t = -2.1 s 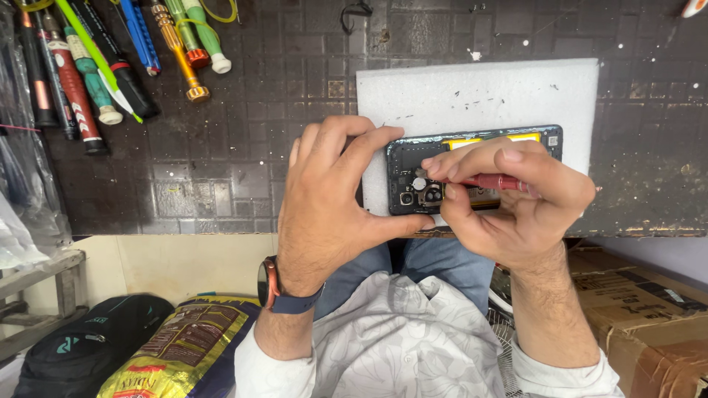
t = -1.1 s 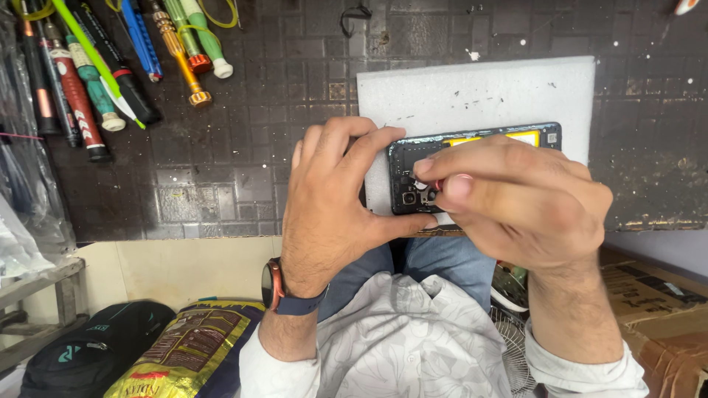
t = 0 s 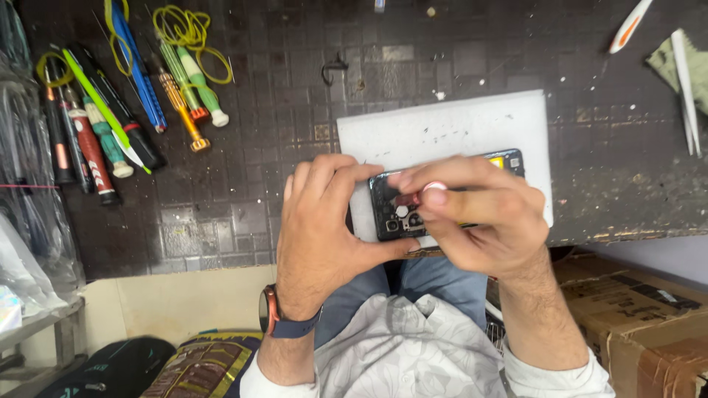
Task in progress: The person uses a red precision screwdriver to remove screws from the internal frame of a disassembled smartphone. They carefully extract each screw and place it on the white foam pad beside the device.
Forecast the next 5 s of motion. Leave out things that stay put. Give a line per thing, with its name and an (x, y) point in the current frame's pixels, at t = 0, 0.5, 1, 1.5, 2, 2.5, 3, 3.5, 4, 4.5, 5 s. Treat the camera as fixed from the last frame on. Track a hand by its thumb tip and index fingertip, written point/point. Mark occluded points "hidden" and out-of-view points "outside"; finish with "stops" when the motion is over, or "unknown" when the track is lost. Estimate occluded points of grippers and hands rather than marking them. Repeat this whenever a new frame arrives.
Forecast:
red precision screwdriver: (418, 197) (407, 207) (408, 204) (413, 207) (413, 211) (409, 219) (411, 226) (457, 177) outside (545, 1) (529, 6)
left hand: (411, 247)/(377, 172) (396, 242)/(373, 171) (397, 243)/(375, 168) (399, 241)/(376, 167) (396, 244)/(377, 168) (402, 247)/(376, 172) (399, 247)/(374, 173) (397, 248)/(373, 171) (408, 127)/(397, 95) (427, 85)/(421, 74) (426, 73)/(420, 75)
right hand: (419, 204)/(434, 190) (407, 219)/(424, 204) (401, 212)/(422, 200) (394, 238)/(429, 213) (393, 217)/(424, 217) (400, 248)/(431, 229) (405, 225)/(423, 224) (440, 189)/(488, 147) outside outside outside

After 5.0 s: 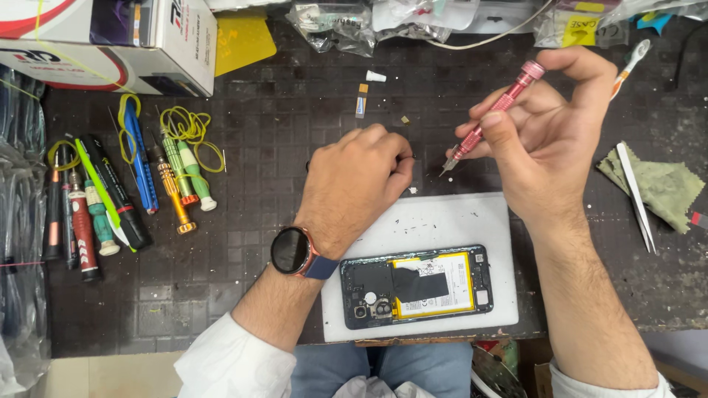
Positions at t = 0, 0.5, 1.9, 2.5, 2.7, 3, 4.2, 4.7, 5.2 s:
red precision screwdriver: (491, 116) (503, 108) (473, 127) (398, 203) (400, 206) (427, 180) (412, 203) (409, 206) (375, 259)
left hand: (406, 162)/(400, 163) (431, 188)/(424, 176) (364, 108)/(361, 106) (344, 194)/(342, 189) (341, 237)/(339, 231) (351, 276)/(361, 255) (355, 268)/(361, 245) stops
right hand: (489, 105)/(544, 69) (505, 95)/(559, 62) (458, 129)/(502, 85) (390, 223)/(401, 154) (393, 225)/(406, 155) (412, 191)/(442, 123) (403, 219)/(420, 153) (397, 229)/(410, 159) (381, 287)/(374, 254)

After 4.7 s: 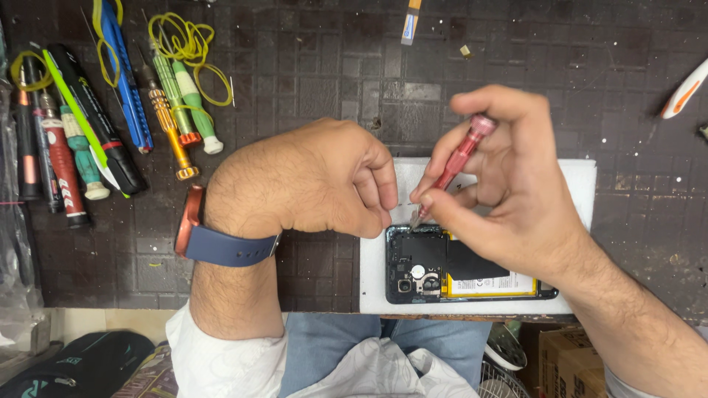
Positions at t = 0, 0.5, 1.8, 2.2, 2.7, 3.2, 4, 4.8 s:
red precision screwdriver: (454, 166) (409, 226) (423, 257) (409, 250) (394, 237) (412, 245) (399, 265) (413, 260)
left hand: (379, 231)/(387, 207) (379, 234)/(387, 209) (379, 183)/(377, 166) (368, 170)/(376, 161) (355, 189)/(353, 170) (360, 188)/(359, 166) (360, 190)/(362, 165) (362, 187)/(355, 169)
right hand: (433, 192)/(464, 107) (410, 257)/(410, 221) (421, 267)/(426, 258) (406, 256)/(410, 253) (399, 245)/(404, 241) (389, 264)/(423, 255) (402, 265)/(431, 272) (410, 273)/(417, 263)

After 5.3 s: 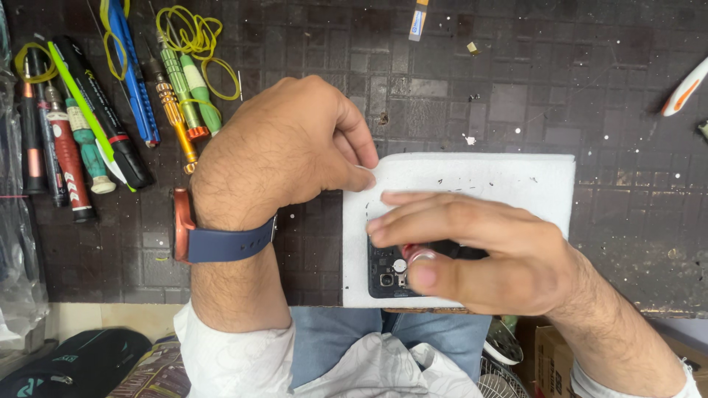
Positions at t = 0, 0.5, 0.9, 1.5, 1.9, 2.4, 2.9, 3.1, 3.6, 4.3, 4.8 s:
red precision screwdriver: (412, 253) (410, 256) (418, 250) (600, 121) (524, 87) (495, 90) (537, 80) (539, 88) (568, 87) (574, 114) (609, 88)
left hand: (363, 181)/(361, 163) (364, 185)/(360, 165) (364, 184)/(361, 164) (403, 180)/(397, 125) (408, 105)/(408, 94) (406, 57)/(401, 46) (383, 45)/(384, 28) (387, 45)/(385, 30) (441, 100)/(436, 70) (497, 143)/(486, 134) (513, 150)/(500, 133)
right hand: (419, 270)/(416, 266) (419, 274)/(426, 265) (417, 274)/(419, 248) (617, 126)/(578, 110) (489, 97)/(499, 79) (475, 91)/(497, 88) (508, 82)/(533, 77) (514, 82)/(524, 80) (528, 85)/(544, 86) (520, 133)/(535, 124) (594, 109)/(562, 95)

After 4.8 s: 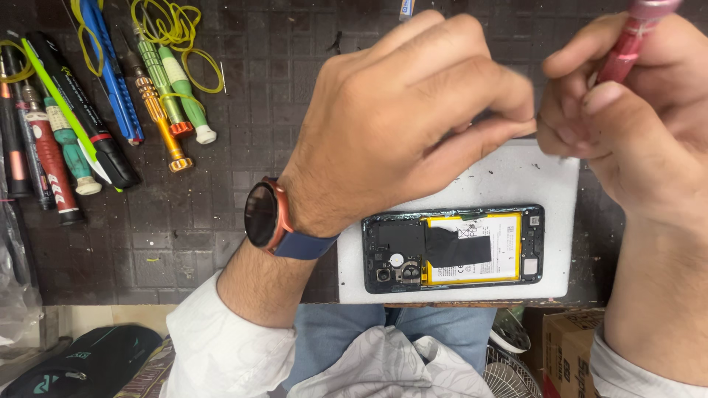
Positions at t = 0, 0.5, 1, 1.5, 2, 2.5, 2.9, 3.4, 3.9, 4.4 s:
red precision screwdriver: (617, 64) (654, 82) (615, 115) (609, 119) (608, 122) (566, 210) (427, 233) (430, 239) (401, 237) (375, 242)
left hand: (512, 135)/(498, 117) (509, 184)/(515, 170) (493, 151)/(511, 141) (495, 149)/(513, 141) (502, 150)/(518, 140) (491, 26)/(492, 121) (522, 34)/(507, 112) (524, 39)/(516, 116) (523, 28)/(512, 115) (508, 28)/(502, 114)
right hand: (601, 88)/(566, 74) outside/(635, 56) (584, 126)/(622, 96) (584, 119)/(622, 91) (592, 129)/(619, 104) (500, 208)/(498, 182) (405, 251)/(407, 216) (407, 253)/(411, 231) (400, 258)/(398, 247) (368, 295)/(361, 257)

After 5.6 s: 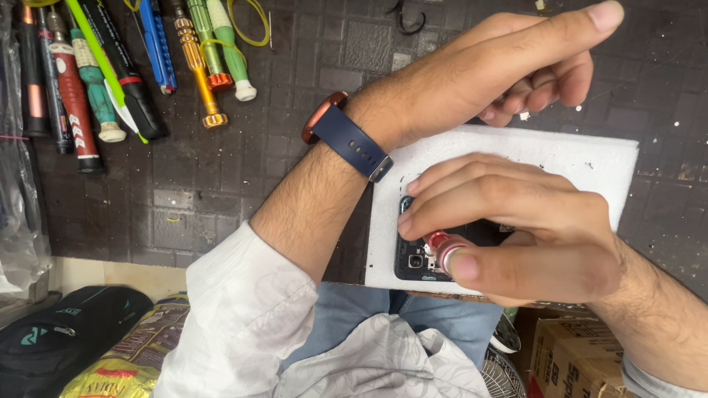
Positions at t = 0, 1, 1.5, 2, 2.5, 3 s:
left hand: (602, 17)/(559, 108) (583, 28)/(560, 113) (587, 29)/(562, 112) (588, 22)/(560, 113) (582, 28)/(559, 115) (589, 25)/(561, 114)
right hand: (442, 255)/(459, 253) (454, 255)/(460, 246) (454, 255)/(455, 235) (444, 277)/(467, 264) (440, 263)/(454, 247) (436, 269)/(440, 249)

